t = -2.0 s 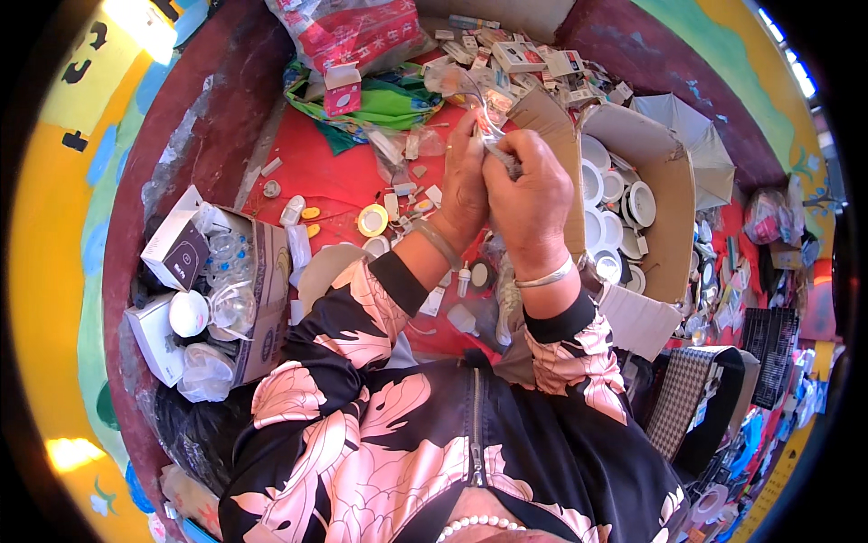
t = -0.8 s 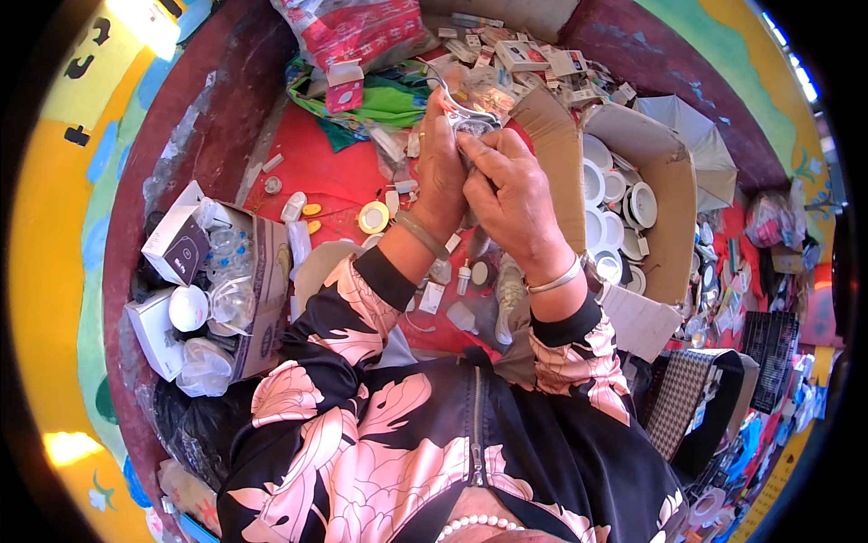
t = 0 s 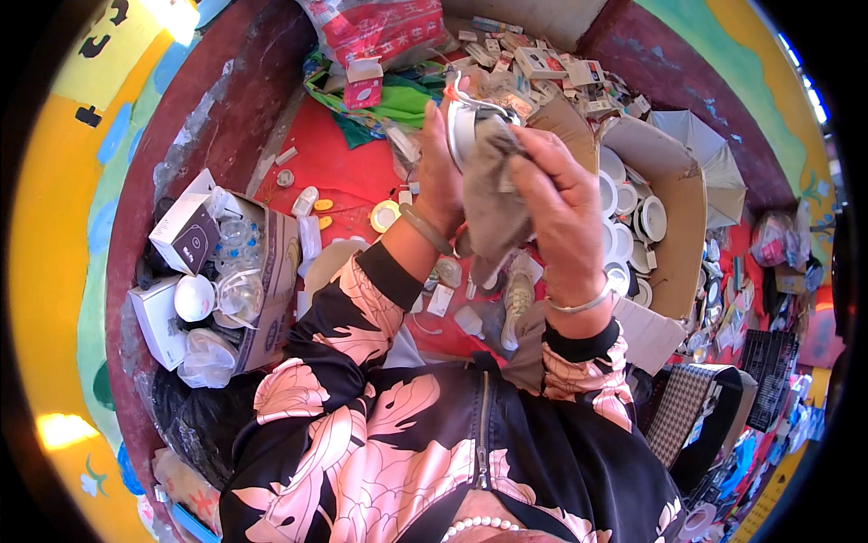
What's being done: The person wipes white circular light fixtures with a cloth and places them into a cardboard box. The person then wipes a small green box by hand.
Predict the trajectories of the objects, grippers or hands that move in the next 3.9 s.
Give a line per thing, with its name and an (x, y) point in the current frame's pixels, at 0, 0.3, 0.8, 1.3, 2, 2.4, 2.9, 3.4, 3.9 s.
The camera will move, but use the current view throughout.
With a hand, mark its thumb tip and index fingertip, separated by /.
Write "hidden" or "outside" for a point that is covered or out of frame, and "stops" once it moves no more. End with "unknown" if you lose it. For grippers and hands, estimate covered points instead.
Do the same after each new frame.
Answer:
white round downlight with black finned back: (468, 132) (490, 118) (499, 124) (463, 129) (475, 136) (497, 145) (514, 167) (494, 161) (524, 171)
grey-brown wiping cloth: (494, 193) (476, 179) (479, 191) (457, 204) (547, 158) (505, 166) (529, 181) (544, 183) (536, 193)
left hand: (418, 102)/(473, 81) (448, 119)/(476, 95) (458, 130)/(475, 92) (410, 98)/(444, 83) (434, 101)/(471, 92) (473, 127)/(503, 111) (486, 138)/(503, 119) (469, 124)/(509, 122) (510, 136)/(540, 146)
right hand: (518, 160)/(506, 133) (491, 161)/(493, 128) (496, 173)/(486, 138) (472, 191)/(454, 162) (602, 132)/(583, 103) (509, 142)/(520, 117) (561, 142)/(541, 132) (566, 140)/(542, 127) (570, 139)/(545, 135)

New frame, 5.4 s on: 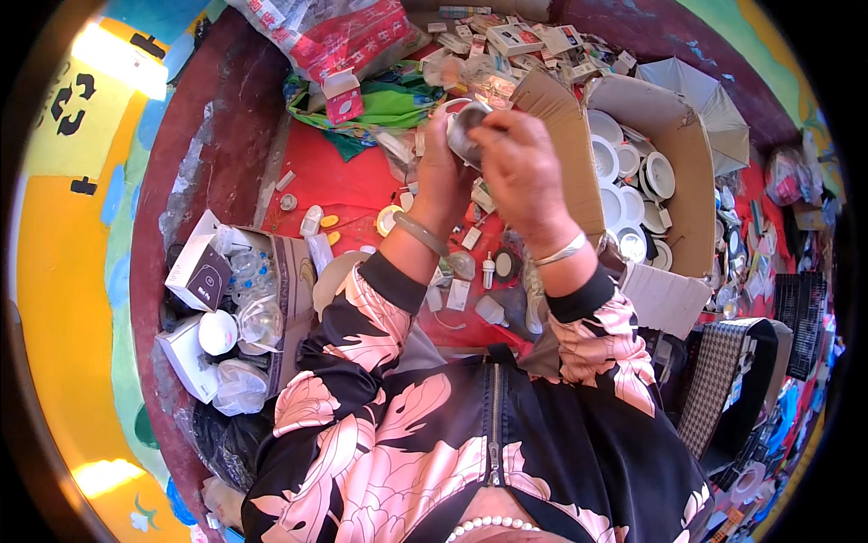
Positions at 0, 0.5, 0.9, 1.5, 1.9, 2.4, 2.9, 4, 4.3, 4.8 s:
white round downlight with black finned back: (464, 132) (448, 125) (449, 129) (450, 132) (461, 140) (455, 143) (468, 155) (487, 165) (503, 175) (505, 188)
grey-brown wiping cloth: (473, 136) (543, 172) (486, 173) (493, 208) (557, 173) (552, 167) (510, 181) (574, 175) (535, 191) (522, 232)
left hand: (427, 111)/(473, 110) (411, 109)/(465, 106) (413, 122)/(458, 106) (412, 119)/(476, 106) (428, 113)/(484, 97) (419, 122)/(451, 107) (430, 112)/(474, 111) (457, 131)/(473, 137) (484, 144)/(488, 149) (501, 161)/(504, 157)
right hand: (491, 148)/(477, 128) (551, 125)/(544, 110) (495, 159)/(489, 150) (490, 174)/(480, 162) (562, 130)/(551, 117) (570, 126)/(561, 107) (522, 149)/(509, 129) (592, 127)/(584, 107) (525, 150)/(522, 140) (517, 161)/(519, 166)

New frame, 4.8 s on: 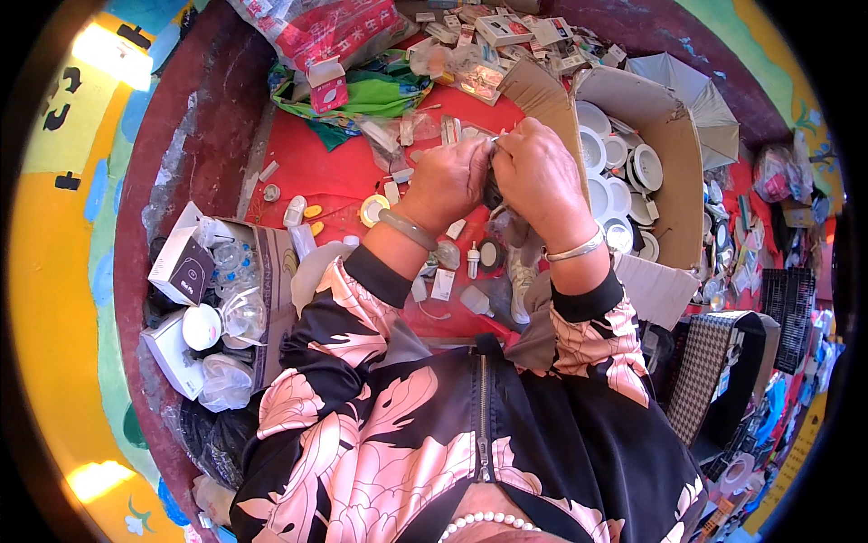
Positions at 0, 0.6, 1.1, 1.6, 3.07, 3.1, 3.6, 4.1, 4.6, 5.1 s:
white round downlight with black finned back: (491, 176) (476, 154) (489, 171) (498, 187) (443, 112) (445, 112) (451, 122) (461, 122) stops
grey-brown wiping cloth: (509, 221) (567, 174) (512, 182) (531, 225) (561, 209) (556, 216) (501, 181) (487, 187) (482, 197) (498, 188)
left hand: (488, 149)/(491, 144) (452, 127)/(460, 124) (474, 146)/(477, 131) (490, 188)/(492, 182) (445, 109)/(439, 92) (447, 109)/(437, 92) (477, 140)/(438, 98) (484, 144)/(442, 95) (486, 141)/(445, 90) (487, 144)/(450, 97)
right hand: (503, 148)/(506, 154) (620, 117)/(591, 102) (500, 143)/(498, 125) (512, 187)/(505, 176) (565, 185)/(550, 177) (563, 204)/(546, 195) (497, 134)/(507, 138) (509, 125)/(499, 105) (508, 119)/(491, 114) (509, 121)/(489, 119)

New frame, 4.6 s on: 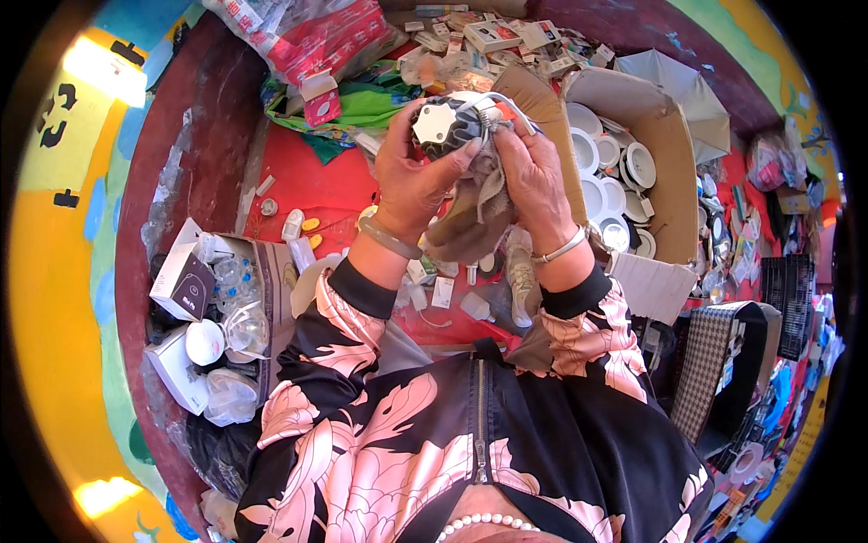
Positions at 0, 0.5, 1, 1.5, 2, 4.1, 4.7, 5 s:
white round downlight with black finned back: (449, 125) (452, 128) (448, 136) (442, 118) (420, 118) (450, 154) (438, 135) (428, 128)
grey-brown wiping cloth: (475, 204) (491, 194) (500, 193) (478, 204) (484, 234) (514, 216) (549, 171) (540, 186)
left hand: (476, 149)/(434, 100) (478, 151)/(439, 106) (476, 159)/(432, 110) (458, 127)/(429, 98) (442, 122)/(400, 98) (449, 153)/(460, 128) (446, 129)/(445, 116) (437, 120)/(428, 110)
right hand: (497, 125)/(480, 121) (498, 127)/(478, 126) (492, 144)/(481, 140) (475, 146)/(467, 151) (459, 189)/(467, 206) (515, 165)/(501, 166) (574, 120)/(563, 112) (558, 158)/(540, 138)

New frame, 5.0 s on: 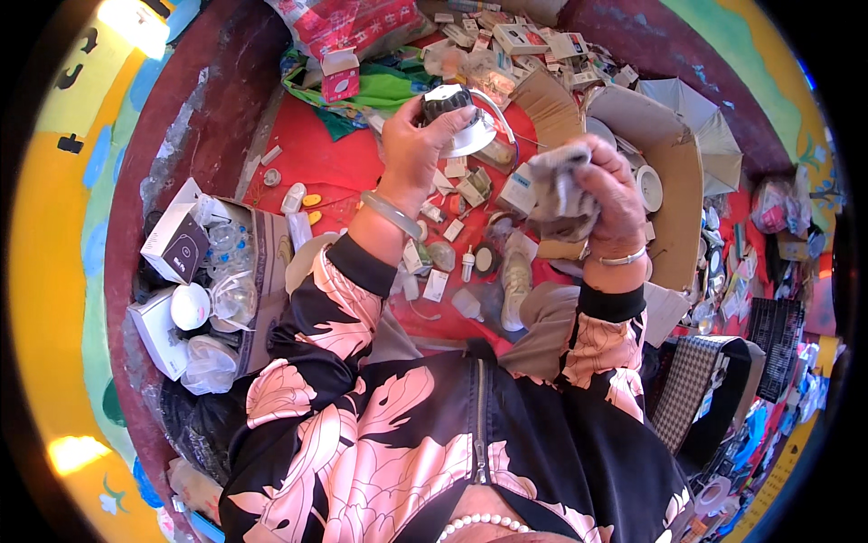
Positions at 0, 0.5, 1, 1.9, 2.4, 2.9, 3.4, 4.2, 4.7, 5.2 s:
white round downlight with black finned back: (454, 118) (457, 113) (453, 113) (468, 121) (470, 122) (492, 136) (475, 126) (466, 120) stops
grey-brown wiping cloth: (559, 193) (503, 164) (502, 185) (517, 195) (523, 201) (514, 198) (496, 193) (504, 212) (499, 187) (505, 211)
left hand: (466, 111)/(456, 100) (476, 116)/(450, 92) (473, 110)/(452, 95) (487, 122)/(466, 101) (491, 125)/(468, 104) (512, 150)/(484, 118) (497, 133)/(475, 116) (492, 126)/(460, 99) (494, 126)/(458, 96) (488, 123)/(452, 94)
right hand: (581, 168)/(566, 146) (510, 150)/(509, 130) (511, 148)/(512, 135) (523, 145)/(526, 142) (539, 138)/(545, 135) (527, 133)/(536, 133) (515, 143)/(517, 125) (509, 157)/(507, 144) (511, 142)/(508, 127) (509, 153)/(499, 140)

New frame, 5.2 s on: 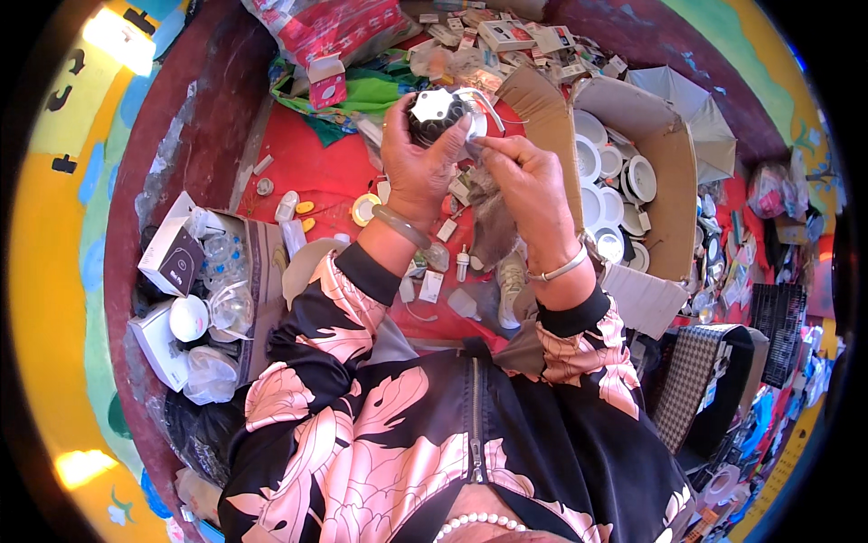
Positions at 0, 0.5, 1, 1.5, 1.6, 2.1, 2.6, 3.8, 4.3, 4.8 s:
white round downlight with black finned back: (445, 118) (444, 117) (443, 116) (442, 122) (446, 116) (414, 107) (436, 130) (447, 121) stops
grey-brown wiping cloth: (490, 210) (482, 189) (480, 197) (503, 207) (493, 220) (500, 201) (499, 185) (502, 198) (501, 196) (493, 214)
left hand: (466, 122)/(430, 96) (468, 123)/(431, 95) (469, 123)/(432, 94) (461, 124)/(431, 97) (451, 116)/(424, 91) (403, 94)/(407, 92) (440, 108)/(434, 107) (454, 112)/(431, 105) (474, 121)/(440, 108) (470, 117)/(436, 112)
right hand: (491, 151)/(481, 139) (487, 148)/(487, 120) (492, 136)/(483, 115) (499, 152)/(477, 143) (481, 175)/(458, 171) (497, 167)/(474, 157) (502, 142)/(489, 122) (510, 139)/(507, 131) (499, 145)/(502, 139) (486, 162)/(481, 146)

